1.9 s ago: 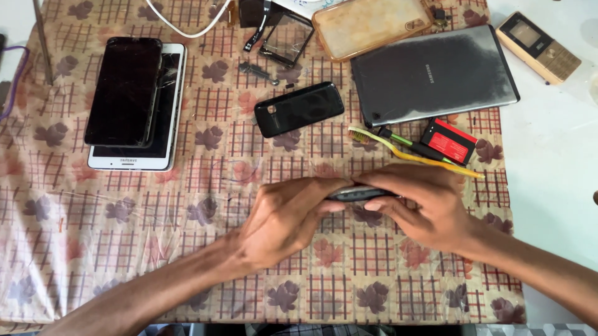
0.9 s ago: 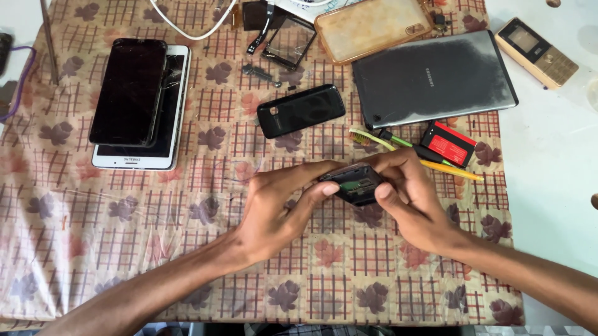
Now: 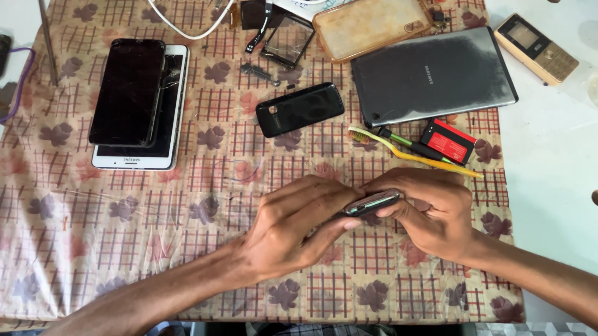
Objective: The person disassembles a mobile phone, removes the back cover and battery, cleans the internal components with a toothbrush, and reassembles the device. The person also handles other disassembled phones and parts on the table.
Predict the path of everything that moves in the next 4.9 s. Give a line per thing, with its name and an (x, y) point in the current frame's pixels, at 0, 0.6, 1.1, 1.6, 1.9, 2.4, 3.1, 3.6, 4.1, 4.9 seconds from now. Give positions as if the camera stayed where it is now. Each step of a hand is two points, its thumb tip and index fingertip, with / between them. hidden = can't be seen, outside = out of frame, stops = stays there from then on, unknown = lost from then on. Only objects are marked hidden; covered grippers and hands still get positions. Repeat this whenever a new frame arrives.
black keypad phone body: (369, 204) (365, 163) (340, 182) (346, 169) (352, 182) (350, 181) (348, 183) (346, 185) (350, 190) (350, 190)
left hand: (354, 221)/(353, 195) (331, 190)/(343, 173) (315, 163)/(319, 144) (325, 188)/(328, 156) (330, 197)/(337, 161) (332, 189)/(340, 157) (328, 184)/(335, 154) (325, 177)/(330, 172) (323, 180)/(329, 150) (324, 205)/(331, 159)
right hand: (377, 204)/(370, 191) (394, 155)/(386, 140) (362, 190)/(354, 175) (365, 182)/(367, 170) (355, 202)/(346, 182) (362, 195)/(360, 193) (361, 192)/(364, 187) (361, 196)/(360, 191) (364, 187)/(362, 192) (393, 161)/(390, 150)

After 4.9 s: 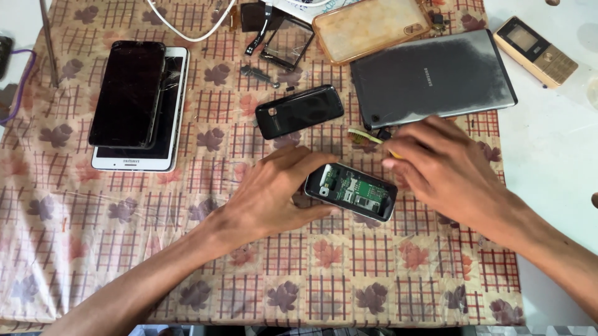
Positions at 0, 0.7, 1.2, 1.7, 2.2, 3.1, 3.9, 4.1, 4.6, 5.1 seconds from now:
yellow toothbrush: (413, 161) (414, 161) (429, 179) (448, 191) (451, 189) (430, 192) (494, 196) (493, 216) (481, 216) (439, 214)
left hand: (324, 207)/(332, 161) (328, 220)/(330, 172) (328, 222)/(330, 177) (325, 216)/(333, 181) (327, 222)/(332, 180) (330, 220)/(332, 179) (329, 216)/(331, 181) (329, 217)/(331, 179) (332, 221)/(334, 181) (330, 222)/(336, 181)
right hand: (393, 163)/(391, 152) (404, 169)/(383, 145) (408, 190)/(390, 182) (411, 189)/(399, 185) (421, 187)/(410, 179) (409, 194)/(392, 179) (465, 196)/(428, 165) (465, 218)/(425, 195) (432, 212)/(422, 218) (413, 215)/(416, 224)

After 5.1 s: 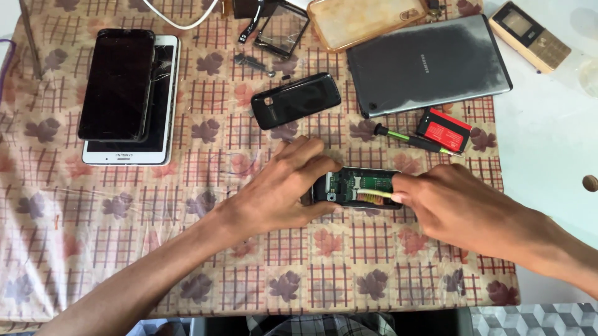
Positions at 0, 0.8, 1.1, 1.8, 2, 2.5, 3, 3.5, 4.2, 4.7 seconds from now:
black keypad phone body: (357, 188) (359, 189) (359, 188) (353, 203) (354, 204) (362, 201) (345, 184) stops
yellow toothbrush: (437, 202) (412, 158) (418, 152) (382, 143) (367, 147) (427, 185) (421, 165) (435, 139) (482, 146) (453, 188)
left hand: (329, 212)/(336, 170) (335, 214)/(346, 139) (335, 215)/(345, 141) (323, 213)/(334, 112) (323, 213)/(330, 112) (336, 211)/(353, 179) (339, 211)/(336, 157) (334, 216)/(331, 162) stops
right hand: (411, 204)/(415, 212) (387, 171)/(373, 167) (391, 163)/(369, 166) (356, 154)/(339, 159) (341, 163)/(333, 170) (397, 176)/(400, 170) (421, 150)/(411, 156) (418, 156)/(414, 135) (451, 151)/(446, 131) (417, 177)/(410, 172)

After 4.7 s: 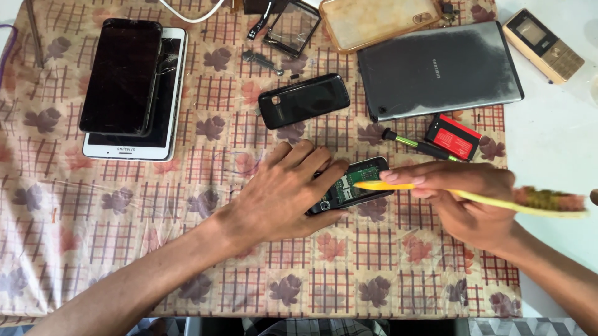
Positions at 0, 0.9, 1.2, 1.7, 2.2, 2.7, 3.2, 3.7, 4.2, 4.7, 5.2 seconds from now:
black keypad phone body: (348, 186) (351, 185) (349, 185) (349, 185) (348, 185) (349, 184) (349, 184) (349, 184) (350, 183) (351, 183) (350, 171)
yellow toothbrush: (462, 194) (415, 150) (411, 159) (405, 159) (404, 160) (404, 165) (404, 163) (404, 163) (404, 163) (403, 162) (402, 155)
left hand: (341, 216)/(339, 165) (336, 223)/(349, 193) (335, 218)/(342, 195) (334, 219)/(328, 197) (334, 219)/(334, 203) (333, 215)/(357, 193) (333, 208)/(339, 195) (332, 206)/(336, 197) (312, 201)/(336, 197) (330, 206)/(337, 198) (342, 193)/(341, 174)
right hand: (425, 181)/(420, 177) (412, 169)/(409, 148) (407, 172)/(406, 154) (403, 173)/(403, 154) (402, 173)/(403, 156) (399, 175)/(397, 149) (403, 171)/(399, 152) (405, 171)/(399, 152) (408, 170)/(400, 150) (406, 169)/(401, 154) (404, 163)/(399, 144)

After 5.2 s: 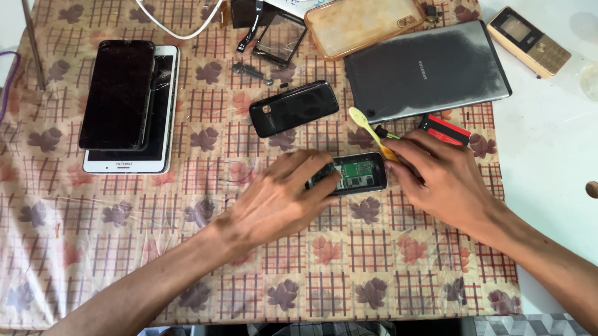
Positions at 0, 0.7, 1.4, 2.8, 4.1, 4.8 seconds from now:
black phone back cover: (293, 108) (293, 108) (368, 187) (340, 168) stops
yellow toothbrush: (392, 157) (394, 153) (390, 159) (399, 155) (401, 147) (401, 147)
left hand: (335, 197)/(333, 178) (270, 131)/(275, 124) (323, 193)/(324, 183) (317, 194)/(323, 152) (307, 171)/(318, 159) (314, 174)/(318, 159)
right hand: (395, 165)/(388, 146) (396, 158)/(394, 144) (381, 185)/(387, 165) (373, 190)/(367, 158) (379, 181)/(377, 157) (366, 190)/(364, 182)

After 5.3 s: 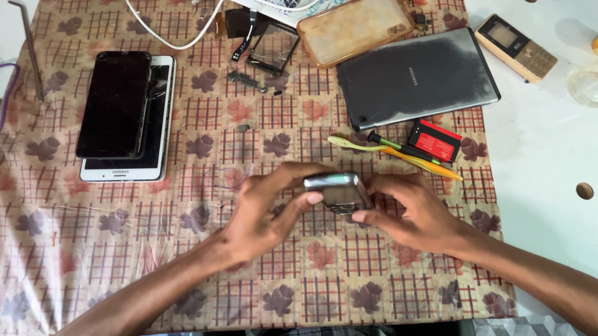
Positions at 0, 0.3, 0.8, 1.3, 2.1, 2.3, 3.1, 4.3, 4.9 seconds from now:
black keypad phone body: (338, 194) (358, 216) (354, 195) (346, 188) (349, 187) (346, 186) (344, 192) (348, 184) (350, 188)
black phone back cover: (340, 183) (360, 211) (352, 189) (346, 183) (349, 190) (346, 183) (344, 188) (348, 183) (350, 184)
left hand: (317, 194)/(323, 173) (331, 218)/(344, 198) (323, 194)/(332, 188) (321, 191)/(331, 173) (303, 186)/(329, 179) (305, 193)/(325, 184) (319, 198)/(321, 177) (321, 201)/(337, 193) (306, 187)/(334, 173)
right hand: (359, 218)/(366, 208) (356, 244)/(360, 203) (380, 203)/(374, 186) (370, 191)/(362, 172) (374, 193)/(365, 176) (372, 198)/(363, 178) (369, 192)/(366, 174) (364, 209)/(362, 159) (380, 193)/(372, 172)

